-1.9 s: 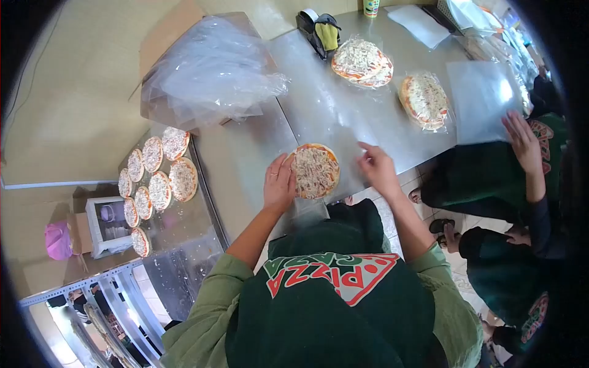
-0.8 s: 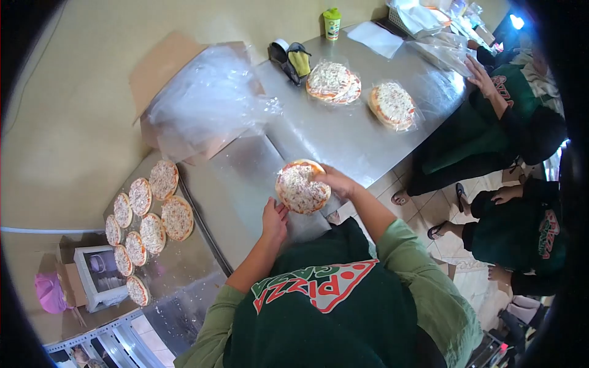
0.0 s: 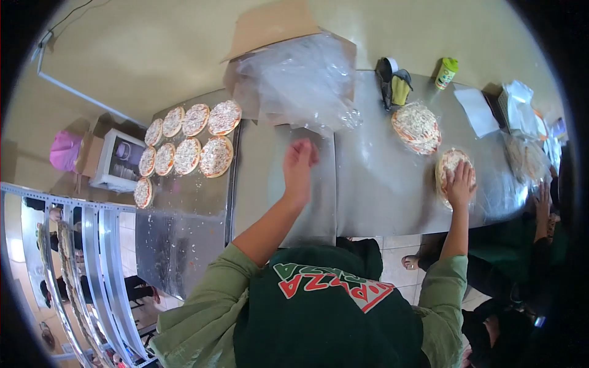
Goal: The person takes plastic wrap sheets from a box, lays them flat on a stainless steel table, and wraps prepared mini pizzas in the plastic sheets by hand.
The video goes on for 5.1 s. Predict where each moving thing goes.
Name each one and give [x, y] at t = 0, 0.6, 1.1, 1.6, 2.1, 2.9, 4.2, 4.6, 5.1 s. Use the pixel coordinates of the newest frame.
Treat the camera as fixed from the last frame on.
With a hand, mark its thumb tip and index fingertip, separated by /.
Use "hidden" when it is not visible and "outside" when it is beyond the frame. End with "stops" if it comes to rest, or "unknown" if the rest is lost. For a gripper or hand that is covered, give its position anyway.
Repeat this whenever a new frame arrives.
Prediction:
clear plastic wrap sheet: hidden [284, 106] [255, 110] [217, 134] [244, 175] [205, 200] [310, 178] [326, 199] [345, 204]
left hand: [308, 146]/[308, 141] [270, 114]/[274, 114] [208, 142]/[215, 148] [152, 170]/[161, 154] [191, 193]/[197, 187] [193, 201]/[195, 190] [271, 188]/[271, 204] [272, 194]/[274, 199] [315, 220]/[313, 183]
right hand: [450, 176]/[462, 162] [295, 188]/[288, 169] [272, 103]/[268, 81] [271, 97]/[274, 80] [268, 171]/[255, 152] [272, 73]/[281, 70] [310, 194]/[304, 198] [385, 189]/[386, 187] [400, 197]/[403, 192]

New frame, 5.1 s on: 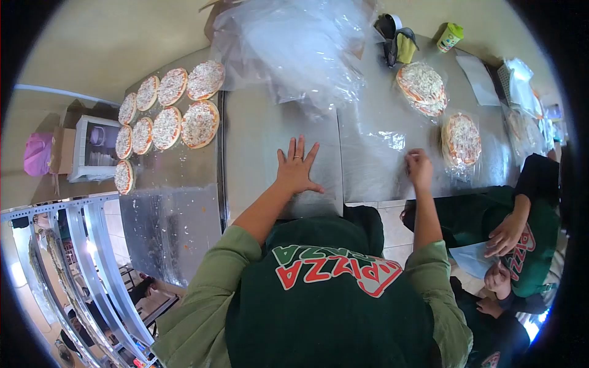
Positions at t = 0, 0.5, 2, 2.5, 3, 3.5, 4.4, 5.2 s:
mini cheese pizza: [200, 123] [200, 123] [339, 164] [336, 163] [340, 164] [347, 164] [335, 165] [345, 168]
clear plastic wrap sheet: [345, 166] [335, 161] [335, 161] [319, 167] [341, 167] [343, 173] [339, 165] [342, 165]
left hand: [321, 186]/[316, 145] [294, 170]/[276, 138] [299, 135]/[321, 144] [272, 140]/[266, 137] [339, 170]/[333, 146] [335, 166]/[333, 141] [310, 141]/[312, 124] [334, 184]/[341, 152]
right hand: [407, 159]/[410, 154] [361, 169]/[368, 146] [384, 169]/[399, 152] [290, 183]/[289, 165] [348, 203]/[349, 187] [395, 177]/[390, 179] [339, 195]/[338, 186] [344, 197]/[347, 193]

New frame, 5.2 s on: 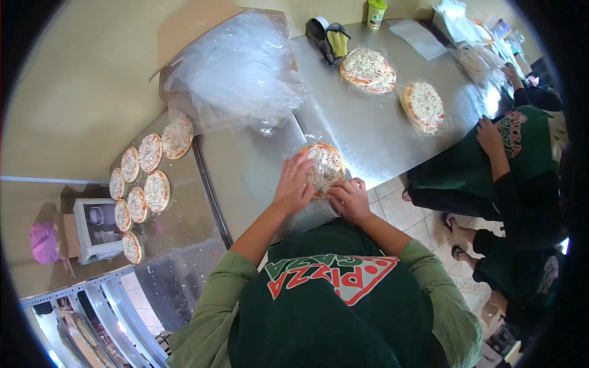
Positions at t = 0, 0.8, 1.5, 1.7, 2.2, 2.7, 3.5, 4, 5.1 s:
mini cheese pizza: [320, 170] [324, 168] [423, 100] stops
clear plastic wrap sheet: [320, 170] [324, 169] [424, 102] stops
clear plastic wrap sheet: hidden hidden hidden hidden hidden [226, 84] [189, 176] [238, 197] [287, 174]
left hand: [318, 189]/[312, 158] [285, 172]/[288, 175] [286, 146]/[280, 140] [265, 145]/[257, 137] [244, 58]/[218, 50] [228, 95]/[221, 95] [169, 195]/[171, 175] [196, 207]/[202, 204] [272, 214]/[278, 201]
right hand: [332, 197]/[333, 192] [331, 156]/[324, 152] [413, 91]/[420, 74] [405, 92]/[413, 78] [254, 100]/[244, 86] [240, 70]/[229, 52] [207, 88]/[203, 69] [241, 180]/[240, 174] [323, 139]/[301, 165]

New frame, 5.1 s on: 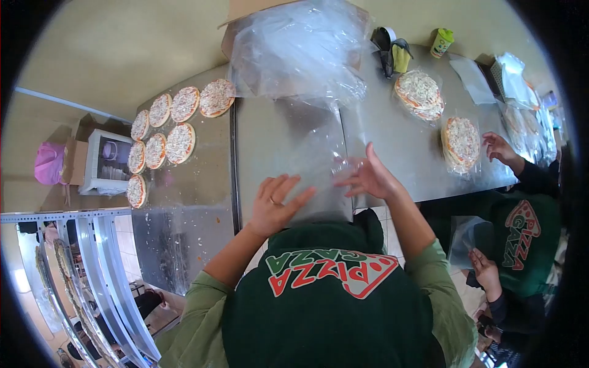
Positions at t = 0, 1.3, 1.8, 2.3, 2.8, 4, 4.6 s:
mini cheese pizza: [180, 144] [180, 144] [180, 144] [180, 144] [180, 144] [348, 177] [346, 177]
clear plastic wrap sheet: [320, 166] [323, 170] [342, 181] [346, 171] [346, 171] [346, 171] [340, 177]
left hand: [297, 199]/[308, 189] [249, 151]/[258, 166] [308, 173]/[301, 160] [324, 198]/[317, 163] [176, 160]/[181, 163] [313, 148]/[342, 160] [289, 154]/[293, 161]
right hand: [366, 144]/[337, 162] [375, 150]/[373, 152] [390, 159]/[393, 157] [377, 170]/[378, 151] [374, 179]/[376, 158] [394, 175]/[395, 163] [300, 209]/[303, 204]

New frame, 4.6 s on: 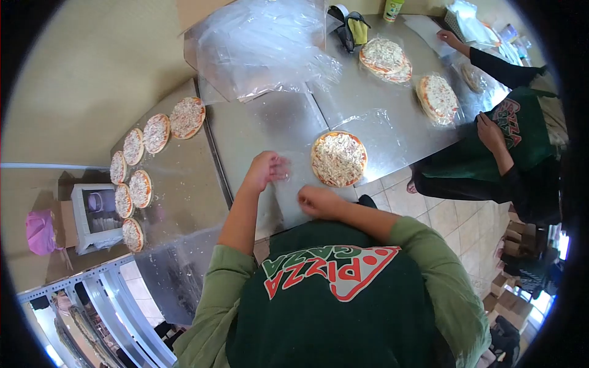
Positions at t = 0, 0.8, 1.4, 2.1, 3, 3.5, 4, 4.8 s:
mini cheese pizza: [339, 158] [348, 156] [342, 160] [415, 106] [430, 97] stops
clear plastic wrap sheet: [331, 161] [349, 163] [342, 163] [413, 109] [432, 100] stops
clear plastic wrap sheet: hidden hidden hidden hidden hidden hidden [240, 89] [250, 138]
left hand: [275, 152]/[281, 158] [351, 172]/[339, 140] [328, 159]/[322, 136] [341, 122]/[335, 117] [276, 45]/[253, 43] [243, 65]/[221, 61] [244, 94]/[236, 97] [208, 151]/[216, 148]
right hand: [303, 203]/[304, 198] [378, 152]/[382, 137] [342, 198]/[337, 185] [428, 102]/[420, 92] [303, 122]/[296, 117] [287, 47]/[293, 25] [250, 78]/[238, 63] [268, 134]/[258, 129]

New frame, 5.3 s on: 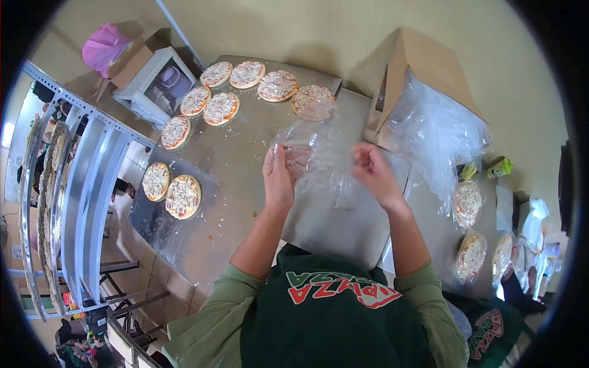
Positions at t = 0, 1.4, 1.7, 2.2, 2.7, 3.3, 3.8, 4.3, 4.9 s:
clear plastic wrap sheet: [315, 155] [262, 166] [279, 182] [348, 204] [377, 231] [393, 240] [389, 238] [389, 241] [368, 215]
left hand: [281, 146]/[295, 147] [224, 187]/[232, 177] [243, 191]/[250, 186] [330, 199]/[331, 207] [350, 189]/[348, 206] [371, 239]/[380, 216] [360, 247]/[372, 218] [367, 234]/[377, 211] [345, 186]/[341, 185]
right hand: [355, 163]/[356, 145] [399, 109]/[395, 93] [339, 207]/[324, 193] [364, 211]/[360, 207] [417, 226]/[416, 230] [427, 240]/[427, 240] [437, 246]/[459, 231] [410, 240]/[424, 232] [388, 267]/[386, 254]

